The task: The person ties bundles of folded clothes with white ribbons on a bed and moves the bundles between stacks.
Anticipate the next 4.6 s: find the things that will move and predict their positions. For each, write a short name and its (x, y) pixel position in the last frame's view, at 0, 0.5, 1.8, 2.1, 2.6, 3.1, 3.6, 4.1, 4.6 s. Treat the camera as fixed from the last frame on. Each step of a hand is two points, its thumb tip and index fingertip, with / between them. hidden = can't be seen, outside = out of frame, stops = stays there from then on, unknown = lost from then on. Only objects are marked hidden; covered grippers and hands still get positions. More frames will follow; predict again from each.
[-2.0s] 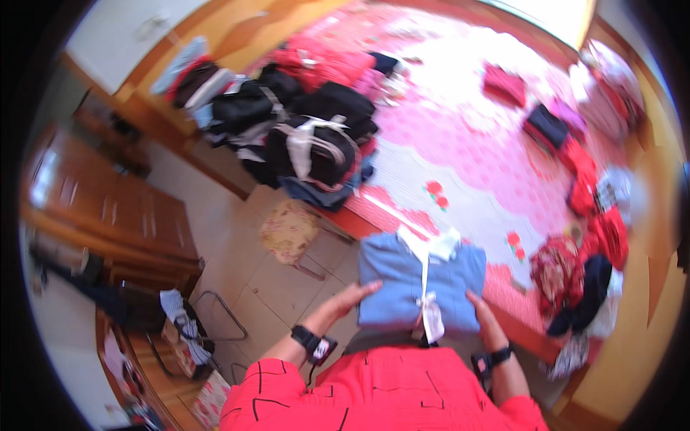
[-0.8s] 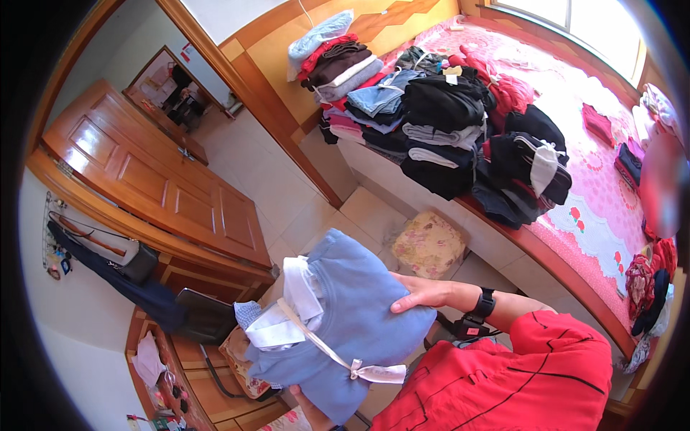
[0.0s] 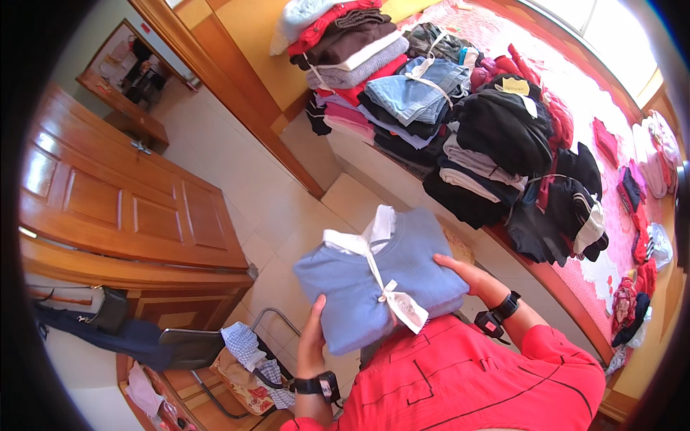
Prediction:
ribbon-tied light blue sweater bundle: (379, 280) (340, 229) (411, 29) (419, 39) (417, 66) stops
left hand: (321, 298)/(333, 295) (296, 245)/(313, 241) (396, 51)/(394, 38) (414, 60)/(410, 54) (408, 90)/(408, 95) (368, 138)/(371, 134) (380, 179)/(383, 174) (367, 212)/(366, 199) (409, 182)/(400, 171)
right hand: (435, 257)/(423, 268) (402, 231)/(401, 231) (483, 56)/(467, 54) (485, 65)/(464, 63) (465, 94)/(452, 97) (477, 278)/(475, 277) (460, 304)/(455, 302) (480, 329)/(475, 327) (488, 356)/(482, 354)

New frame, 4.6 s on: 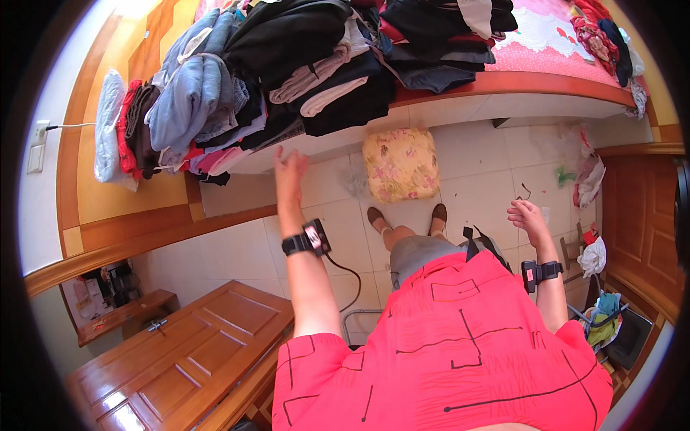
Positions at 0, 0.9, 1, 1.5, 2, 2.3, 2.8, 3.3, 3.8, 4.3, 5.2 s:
ribbon-tied bundle of black, red and denim trousers: (444, 41) (444, 41) (444, 41) (444, 41) (444, 41) (444, 41) (444, 41) (444, 41) (444, 41) (444, 41) (427, 17)
left hand: (292, 150)/(283, 146) (237, 134)/(242, 127) (248, 137)/(251, 134) (256, 125)/(258, 122) (273, 104)/(276, 107) (263, 92)/(274, 95) (269, 13)/(240, 8) (269, 42)/(247, 38) (271, 44)/(248, 37) (269, 45)/(249, 36) (377, 51)/(381, 48)
right hand: (517, 201)/(511, 203) (520, 202)/(515, 204) (519, 202)/(514, 204) (522, 203)/(518, 206) (521, 206)/(517, 209) (517, 201)/(513, 203) (517, 201)/(512, 203) (516, 212)/(511, 213) (516, 178)/(515, 175) (543, 139)/(540, 131) (457, 4)/outside

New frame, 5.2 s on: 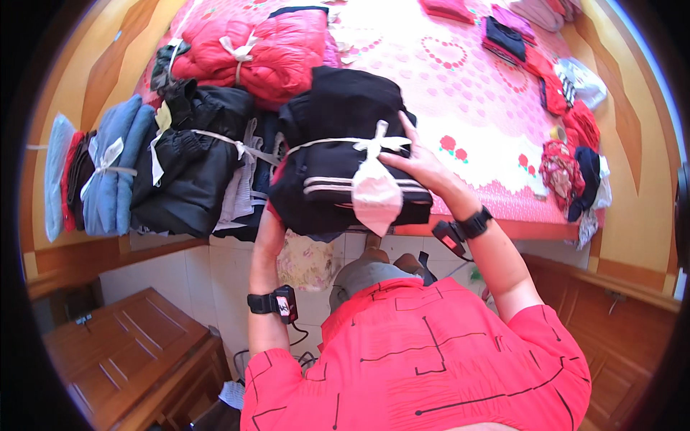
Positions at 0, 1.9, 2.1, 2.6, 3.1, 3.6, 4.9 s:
ribbon-tied bundle of black, red and denim trousers: (347, 156) (435, 153) (436, 155) (453, 158) (450, 165) (442, 168) (462, 158)
loose navy garment: (585, 178) (585, 178) (585, 178) (585, 178) (585, 178) (586, 174) (528, 154)
left hand: (276, 192)/(289, 177) (396, 134)/(400, 104) (394, 136)/(417, 127) (390, 130)/(403, 122) (381, 129)/(391, 123) (373, 139)/(369, 124) (330, 196)/(317, 187)
right hand: (382, 158)/(404, 114) (475, 189)/(484, 170) (474, 189)/(485, 172) (466, 181)/(477, 167) (511, 174)/(509, 171) (584, 187)/(599, 189) (561, 146)/(549, 133)

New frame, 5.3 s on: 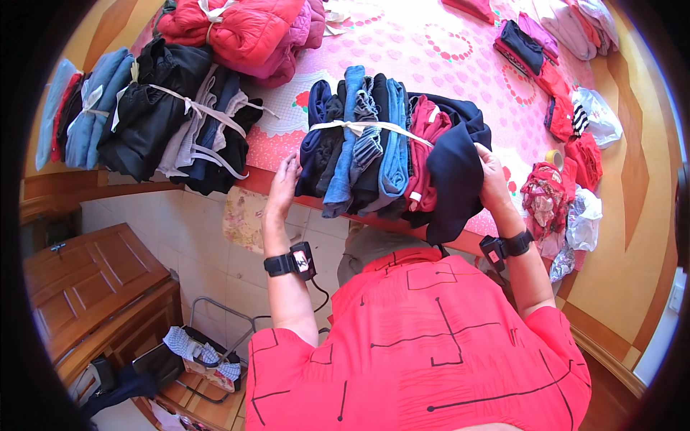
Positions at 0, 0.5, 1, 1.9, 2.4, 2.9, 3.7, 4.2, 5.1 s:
ribbon-tied bundle of black, red and denim trousers: (372, 145) (375, 146) (377, 152) (389, 126) (402, 174) stops
loose navy garment: (456, 170) (468, 170) (463, 173) (471, 107) (394, 105) (397, 99) (371, 123) (362, 123) (563, 121)
left hand: (293, 159)/(296, 154) (304, 141)/(326, 145) (299, 150)/(319, 150) (357, 135)/(367, 135) (296, 174)/(302, 172) (356, 152)/(342, 135) (269, 169)/(283, 161) (252, 156)/(273, 144) (344, 155)/(347, 114)
right hand: (469, 149)/(463, 153) (478, 162)/(465, 157) (457, 169)/(450, 161) (446, 139)/(455, 114) (390, 142)/(411, 106) (384, 134)/(412, 103) (415, 149)/(419, 115) (469, 157)/(482, 131) unknown

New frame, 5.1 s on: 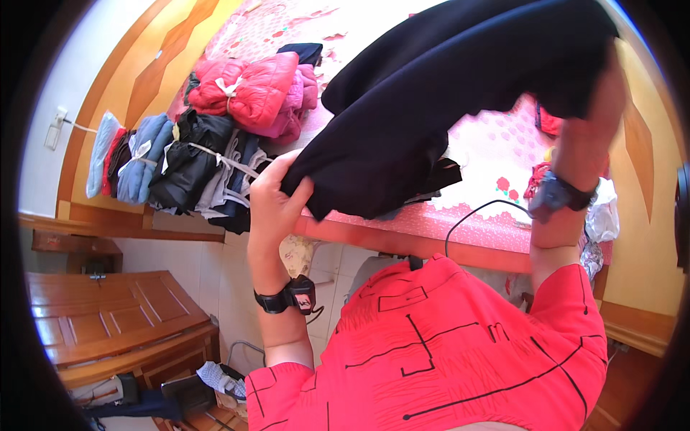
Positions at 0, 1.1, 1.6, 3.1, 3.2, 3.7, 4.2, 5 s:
ribbon-tied bundle of black, red and denim trousers: (426, 181) (388, 149) (358, 162) (335, 160) stops
loose navy garment: (442, 97) (548, 201) stops
left hand: (309, 179)/(306, 152) (367, 195)/(370, 164) (310, 206)/(313, 185) (329, 205)/(314, 159) (347, 210)/(327, 163) (297, 200)/(298, 174) (309, 197)/(319, 188) (315, 203)/(319, 187)
right hand: (595, 40)/(579, 13) (539, 197)/(559, 197) (392, 197)/(395, 170) (370, 217)/(358, 190) (369, 218)/(357, 190) (362, 216)/(349, 192) (358, 213)/(357, 188) (345, 245)/(333, 202)

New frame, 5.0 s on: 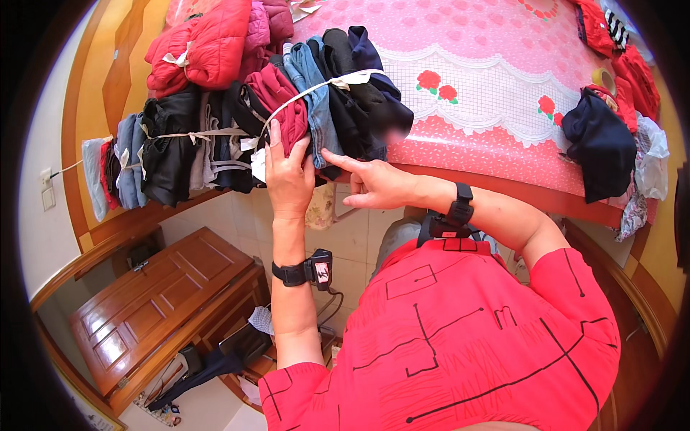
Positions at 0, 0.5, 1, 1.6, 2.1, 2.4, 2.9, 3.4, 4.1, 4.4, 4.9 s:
left hand: (308, 154)/(307, 136) (301, 155)/(304, 136) (325, 141)/(293, 108) (330, 139)/(294, 111) (325, 140)/(297, 116) (322, 130)/(290, 113) (318, 131)/(289, 115) (326, 121)/(274, 114) (316, 126)/(273, 114) (301, 127)/(264, 120) (301, 128)/(264, 120)
right hand: (351, 201)/(328, 150) (371, 169)/(354, 141) (356, 187)/(339, 158) (344, 197)/(331, 152) (367, 161)/(362, 131) (347, 182)/(337, 134) (373, 146)/(370, 117) (334, 179)/(328, 124) (381, 125)/(390, 105) (366, 118)/(372, 101) (440, 96)/(444, 79)

